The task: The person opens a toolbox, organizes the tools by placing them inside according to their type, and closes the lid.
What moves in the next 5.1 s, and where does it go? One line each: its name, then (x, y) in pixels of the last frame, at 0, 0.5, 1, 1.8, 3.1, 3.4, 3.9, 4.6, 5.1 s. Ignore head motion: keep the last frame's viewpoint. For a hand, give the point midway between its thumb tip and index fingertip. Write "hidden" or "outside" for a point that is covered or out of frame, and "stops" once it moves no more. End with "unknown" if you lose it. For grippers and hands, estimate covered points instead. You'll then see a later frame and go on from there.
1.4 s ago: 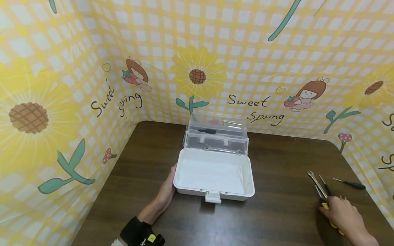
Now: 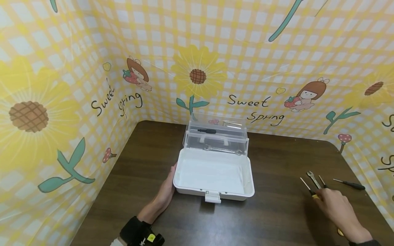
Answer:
yellow-handled screwdriver: (315, 195) (300, 181) (277, 168) (233, 161) (212, 176) (214, 179) (216, 180) stops
right hand: (307, 198) (291, 185) (268, 170) (228, 162) (210, 176) (211, 177) (211, 179) (212, 179) (217, 178)

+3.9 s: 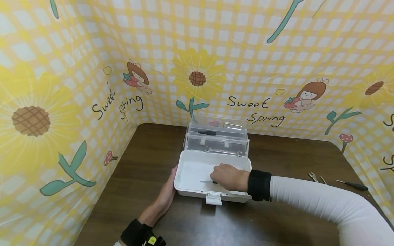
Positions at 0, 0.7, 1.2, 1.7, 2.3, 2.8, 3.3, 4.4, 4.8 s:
silver open-end wrench: (315, 178) (315, 178) (315, 178) (315, 178) (315, 178) (315, 178) (315, 178) (315, 178) (332, 196)
right hand: (211, 180) (212, 181) (218, 180) (229, 176) (257, 170) (281, 167) (304, 172) (310, 185) (311, 186)

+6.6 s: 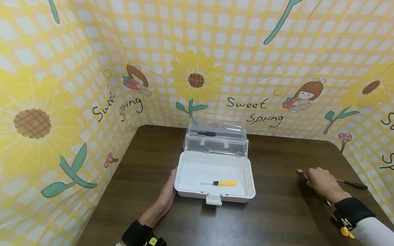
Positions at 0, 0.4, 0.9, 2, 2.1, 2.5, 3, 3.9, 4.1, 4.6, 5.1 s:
silver open-end wrench: (315, 187) (311, 185) (300, 171) (256, 154) (253, 152) (240, 151) (225, 153) (220, 157) stops
right hand: (302, 180) (300, 178) (288, 171) (250, 154) (246, 153) (234, 150) (219, 151) (209, 155) stops

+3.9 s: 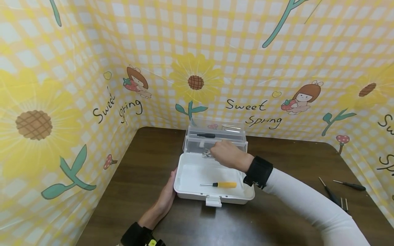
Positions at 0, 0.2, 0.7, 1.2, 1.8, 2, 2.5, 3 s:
right hand: (209, 157) (209, 156) (207, 158) (209, 156) (227, 153) (234, 152) (257, 155) (284, 165)

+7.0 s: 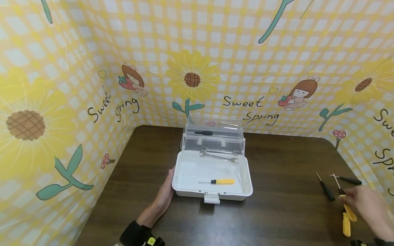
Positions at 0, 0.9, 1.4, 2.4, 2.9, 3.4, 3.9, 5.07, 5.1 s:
yellow-handled screwdriver: hidden (297, 162) (265, 158) (217, 169) (213, 176) (214, 180) (217, 186) (220, 188) (220, 188)

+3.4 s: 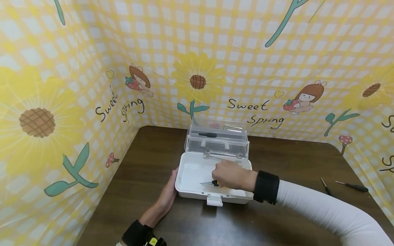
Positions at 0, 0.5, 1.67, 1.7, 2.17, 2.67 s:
yellow-handled screwdriver: (217, 182) (220, 188) (224, 190) stops
right hand: (212, 182) (215, 182) (232, 181) (233, 181) (251, 176) (280, 171)

